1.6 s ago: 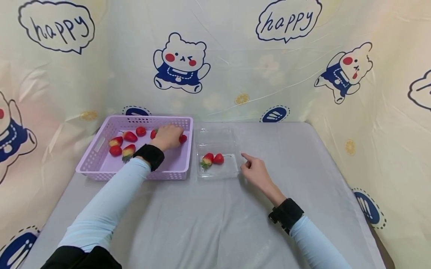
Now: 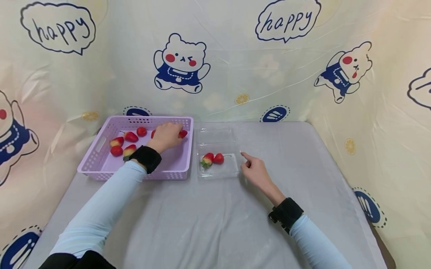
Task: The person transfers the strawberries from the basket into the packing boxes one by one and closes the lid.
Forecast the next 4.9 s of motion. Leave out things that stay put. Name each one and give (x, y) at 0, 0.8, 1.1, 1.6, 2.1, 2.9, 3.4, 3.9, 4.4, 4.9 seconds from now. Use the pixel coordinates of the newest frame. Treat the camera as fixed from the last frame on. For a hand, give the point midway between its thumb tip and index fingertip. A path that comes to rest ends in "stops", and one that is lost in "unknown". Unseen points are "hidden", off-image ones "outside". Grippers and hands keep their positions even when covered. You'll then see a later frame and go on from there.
red strawberry with yellow top: (182, 134) (185, 130) (185, 129) (195, 132) (201, 136) (211, 148) (215, 160) (216, 164) (215, 167) (215, 168)
left hand: (175, 135) (177, 133) (177, 132) (189, 133) (194, 138) (204, 151) (207, 163) (208, 168) stops

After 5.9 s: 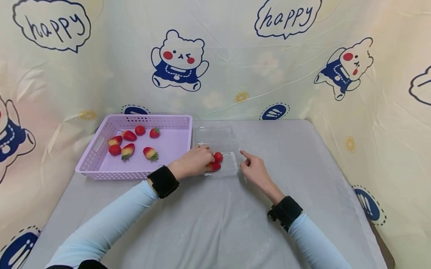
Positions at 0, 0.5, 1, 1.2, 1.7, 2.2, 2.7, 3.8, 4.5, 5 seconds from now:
left hand: (205, 169) (203, 169) (202, 166) (202, 166) (205, 161) (204, 157) (199, 152) (174, 143) (156, 145) (149, 151)

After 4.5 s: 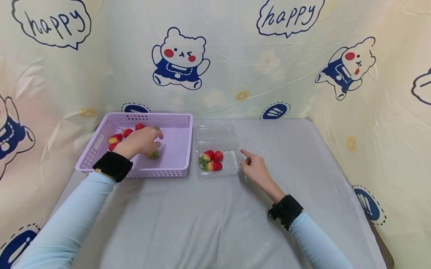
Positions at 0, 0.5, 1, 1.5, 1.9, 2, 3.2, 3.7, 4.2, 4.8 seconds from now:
large red and yellow strawberry: (153, 155) (153, 155) (152, 152) (153, 152) (153, 152) (154, 152) (154, 153) (153, 151) (155, 148) (159, 145)
left hand: (156, 143) (150, 150) (147, 150) (147, 153) (147, 153) (147, 153) (147, 156) (146, 154) (148, 149) (153, 147)

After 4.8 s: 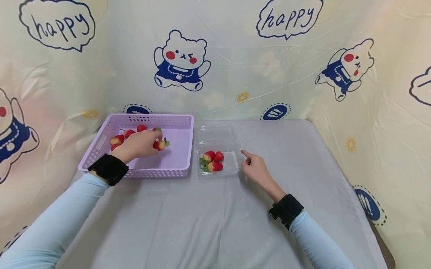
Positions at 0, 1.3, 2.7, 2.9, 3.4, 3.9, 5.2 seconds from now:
large red and yellow strawberry: (160, 145) (173, 142) (197, 144) (202, 145) (211, 149) (218, 153) (226, 161)
left hand: (155, 147) (167, 143) (191, 146) (196, 148) (204, 151) (211, 154) (217, 161)

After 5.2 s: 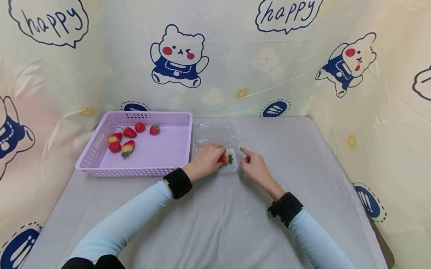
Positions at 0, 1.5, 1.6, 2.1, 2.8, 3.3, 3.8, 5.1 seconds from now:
left hand: (216, 160) (217, 161) (217, 161) (217, 155) (209, 142) (203, 135) (189, 124) (156, 118)

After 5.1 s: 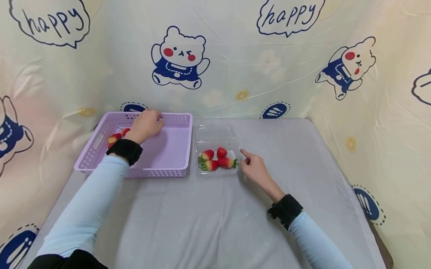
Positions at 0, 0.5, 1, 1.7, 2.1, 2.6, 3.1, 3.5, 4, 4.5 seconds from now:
small red strawberry with green leaves: (155, 131) (155, 131) (156, 134) (156, 135) (156, 135) (157, 135) (158, 132) (160, 131) (163, 130) (169, 131)
left hand: (156, 119) (150, 126) (148, 132) (149, 135) (149, 136) (150, 135) (152, 132) (153, 131) (157, 132) (163, 133)

